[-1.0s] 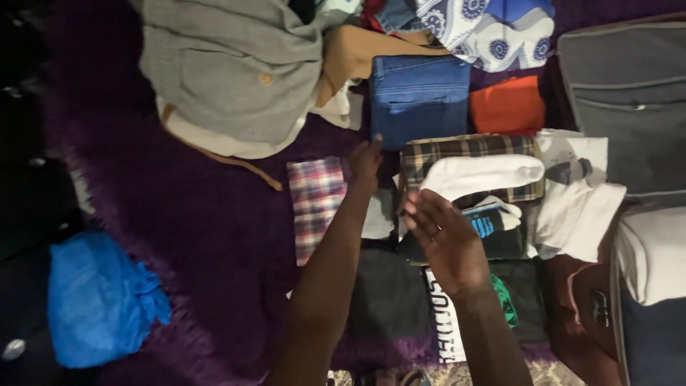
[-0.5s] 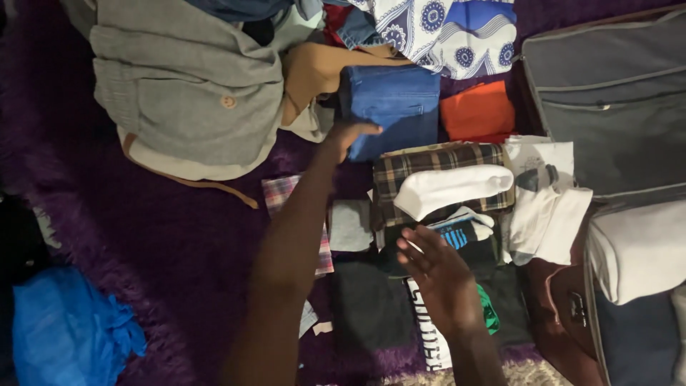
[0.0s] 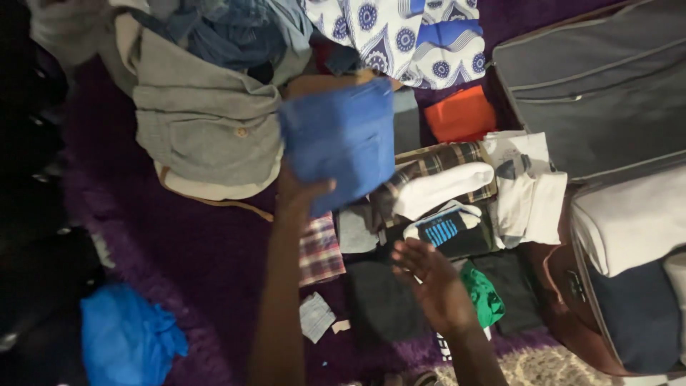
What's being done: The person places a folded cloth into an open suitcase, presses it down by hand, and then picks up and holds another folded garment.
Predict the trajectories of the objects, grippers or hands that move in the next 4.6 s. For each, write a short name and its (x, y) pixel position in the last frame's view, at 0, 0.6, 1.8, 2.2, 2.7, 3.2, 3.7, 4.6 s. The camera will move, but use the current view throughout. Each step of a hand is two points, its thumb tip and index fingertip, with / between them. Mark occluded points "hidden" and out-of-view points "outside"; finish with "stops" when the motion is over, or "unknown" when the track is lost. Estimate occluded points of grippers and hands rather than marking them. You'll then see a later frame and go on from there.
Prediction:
folded blue jeans: (339, 145) (392, 350) outside outside outside outside outside outside
left hand: (334, 184)/(309, 145) (342, 380)/(341, 331) outside outside outside outside outside outside
right hand: (436, 248)/(410, 242) (480, 334)/(446, 310) outside outside outside outside outside outside

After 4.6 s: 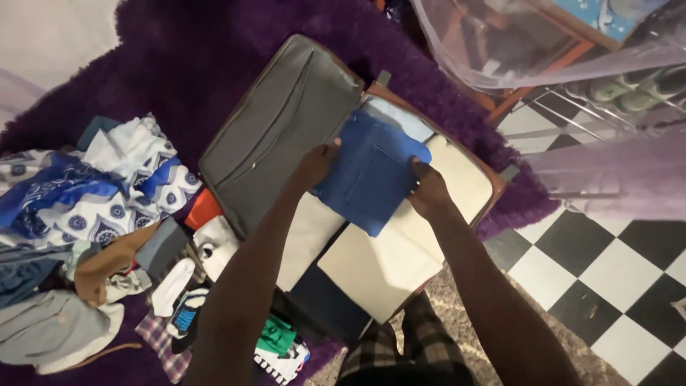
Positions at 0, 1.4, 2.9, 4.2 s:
folded blue jeans: (371, 172) (387, 144) (376, 138) (373, 143)
left hand: (339, 142)/(332, 153) (353, 117)/(343, 127) (376, 112)/(371, 94) (365, 126)/(369, 106)
right hand: (417, 159)/(407, 160) (416, 138)/(422, 149) (375, 137)/(403, 119) (370, 142)/(389, 124)

